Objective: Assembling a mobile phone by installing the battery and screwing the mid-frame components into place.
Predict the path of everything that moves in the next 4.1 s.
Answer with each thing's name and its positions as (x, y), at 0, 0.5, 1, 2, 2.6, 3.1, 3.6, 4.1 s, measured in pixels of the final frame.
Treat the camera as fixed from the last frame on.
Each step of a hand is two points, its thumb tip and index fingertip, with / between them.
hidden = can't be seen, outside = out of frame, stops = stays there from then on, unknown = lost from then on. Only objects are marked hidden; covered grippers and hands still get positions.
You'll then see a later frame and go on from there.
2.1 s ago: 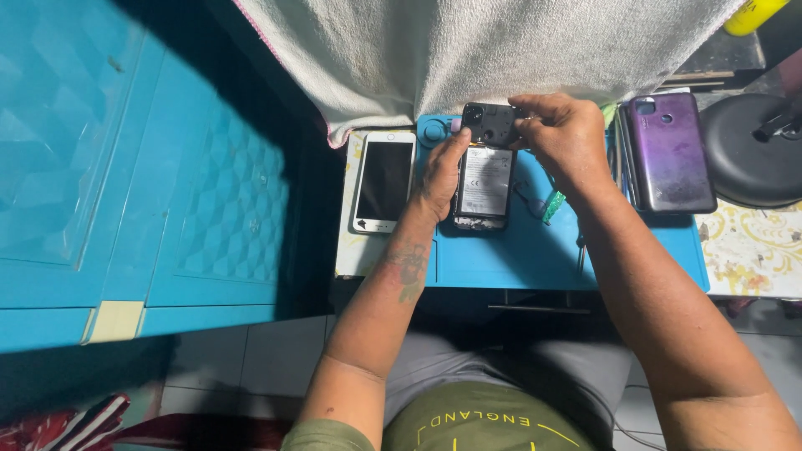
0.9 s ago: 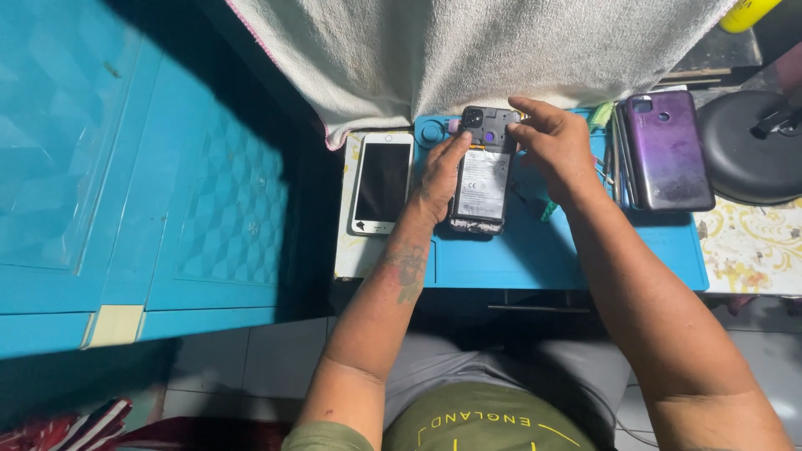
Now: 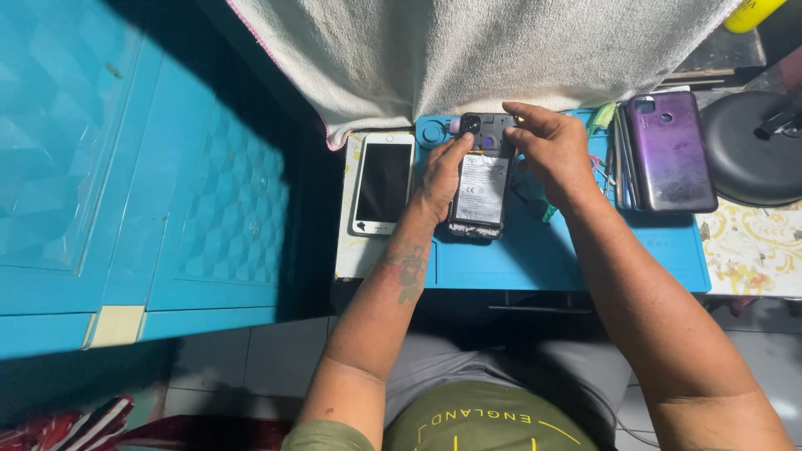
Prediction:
opened black phone with exposed battery: (481, 177) (483, 179) (483, 179) (486, 192) (483, 187) (483, 189) (467, 165) (462, 163)
left hand: (478, 131)/(483, 147) (482, 131)/(487, 147) (484, 133)/(490, 145) (491, 137)/(492, 148) (486, 134)/(490, 137) (488, 136)/(486, 143) (449, 117)/(448, 122) (435, 122)/(439, 120)
right hand: (509, 133)/(508, 106) (504, 136)/(506, 109) (501, 135)/(504, 113) (493, 145)/(493, 128) (496, 153)/(495, 136) (489, 153)/(486, 138) (536, 143)/(534, 118) (575, 168)/(568, 153)

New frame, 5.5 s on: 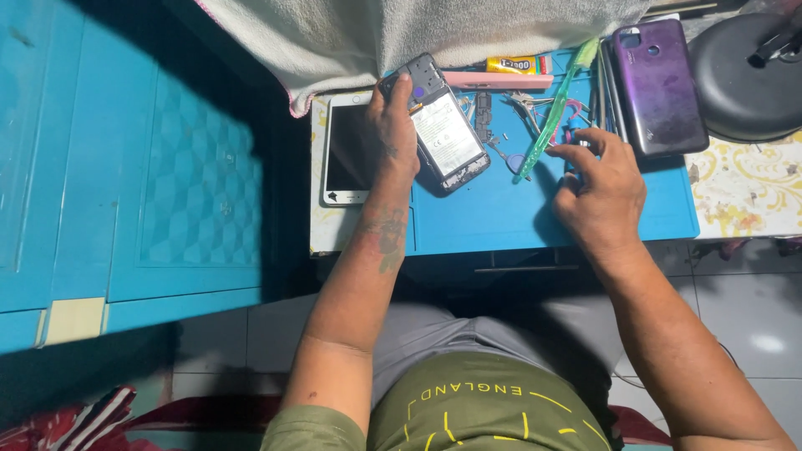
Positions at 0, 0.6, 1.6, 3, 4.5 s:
opened black phone with exposed battery: (436, 125) (436, 124) (437, 125) (438, 125) (468, 163)
blue precision screwdriver: (570, 169) (578, 169) (575, 133) (539, 155) (594, 138)
left hand: (403, 79)/(410, 75) (404, 78)/(410, 74) (406, 79)/(412, 77) (407, 80)/(415, 79) (471, 103)/(473, 112)
right hand: (577, 180)/(552, 151) (581, 185)/(564, 138) (575, 154)/(628, 83) (541, 150)/(585, 125) (604, 132)/(655, 106)

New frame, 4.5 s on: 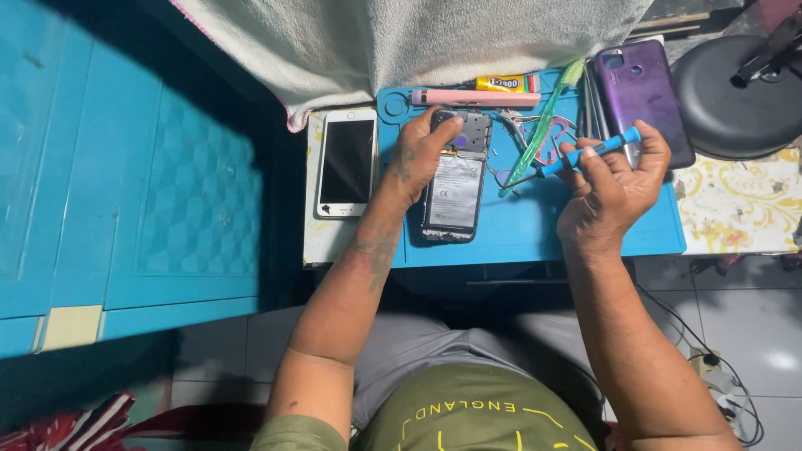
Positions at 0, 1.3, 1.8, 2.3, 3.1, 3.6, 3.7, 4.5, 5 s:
opened black phone with exposed battery: (456, 178) (466, 212) stops
blue precision screwdriver: (579, 155) (577, 154) (577, 154) (582, 151) (588, 117) (586, 112) (585, 111) (578, 110) (577, 111)
left hand: (460, 120)/(461, 129) (479, 163)/(476, 143) (484, 168)/(477, 143) (484, 168)/(478, 142) (502, 144)/(513, 128) (508, 153)/(510, 146) (507, 152)/(509, 145) (502, 147)/(504, 137) (507, 144)/(504, 146)
right hand: (587, 149)/(637, 125) (582, 149)/(630, 123) (584, 149)/(632, 123) (589, 144)/(636, 121) (600, 104)/(650, 85) (597, 104)/(640, 83) (595, 105)/(640, 83) (589, 101)/(635, 77) (585, 101)/(633, 82)

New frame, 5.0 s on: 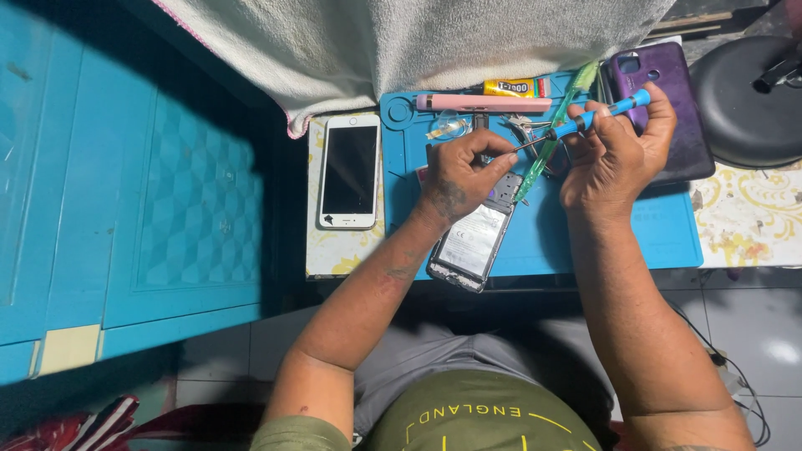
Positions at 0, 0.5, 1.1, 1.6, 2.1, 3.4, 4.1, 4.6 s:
left hand: (516, 154)/(513, 157) (492, 148)/(496, 151) (494, 145)/(487, 146) (490, 144)/(491, 136) (483, 141)/(480, 137) (475, 133)/(474, 140) (476, 135)/(477, 141) (476, 134)/(482, 130)
right hand: (598, 110)/(648, 88) (607, 113)/(668, 88) (598, 115)/(660, 90) (599, 118)/(660, 92) (609, 115)/(673, 85) (581, 118)/(646, 98) (583, 117)/(645, 95) (593, 120)/(663, 99)

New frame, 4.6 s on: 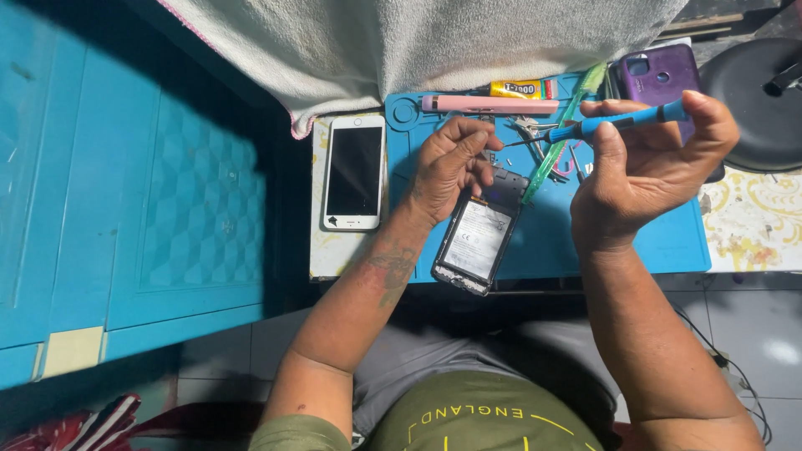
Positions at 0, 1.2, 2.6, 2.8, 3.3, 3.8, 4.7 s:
blue precision screwdriver: (604, 124) (574, 164) (562, 161) (560, 162) (555, 162) (546, 163) (543, 166)
left hand: (484, 136)/(489, 132) (510, 191)/(502, 186) (514, 191)/(504, 185) (514, 190)/(504, 185) (518, 191)/(505, 186) (524, 190)/(506, 185) (508, 192)/(506, 184)
right hand: (606, 123)/(680, 104) (573, 163)/(619, 153) (563, 156)/(600, 143) (561, 156)/(598, 141) (558, 157)/(591, 144) (548, 157)/(578, 142) (538, 166)/(559, 134)

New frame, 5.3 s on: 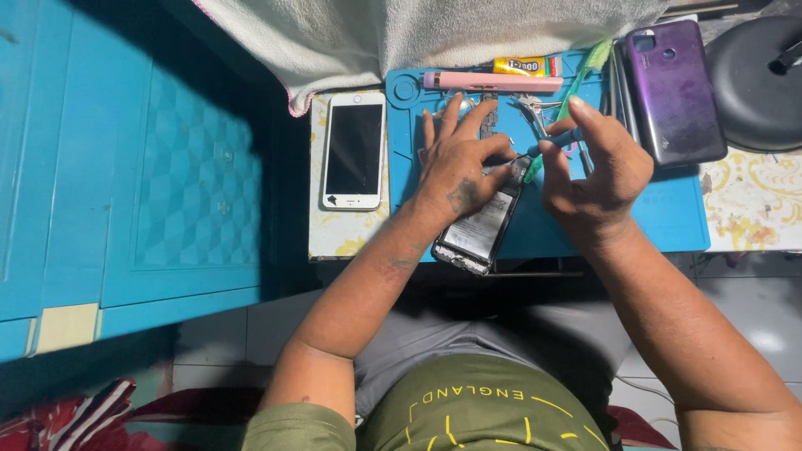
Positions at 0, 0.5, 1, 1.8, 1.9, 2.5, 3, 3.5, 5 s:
left hand: (512, 170)/(510, 163) (511, 171)/(509, 163) (517, 168)/(508, 166) (514, 170)/(508, 165) (519, 166)/(509, 164) (513, 170)/(507, 164) (520, 166)/(506, 167) (528, 162)/(503, 166) (528, 165)/(505, 166)
right hand: (550, 139)/(571, 103) (553, 134)/(562, 95) (545, 134)/(565, 90) (553, 130)/(551, 92) (546, 129)/(546, 99) (547, 125)/(548, 103) (554, 120)/(551, 98) (571, 124)/(552, 90) (546, 116)/(540, 94)

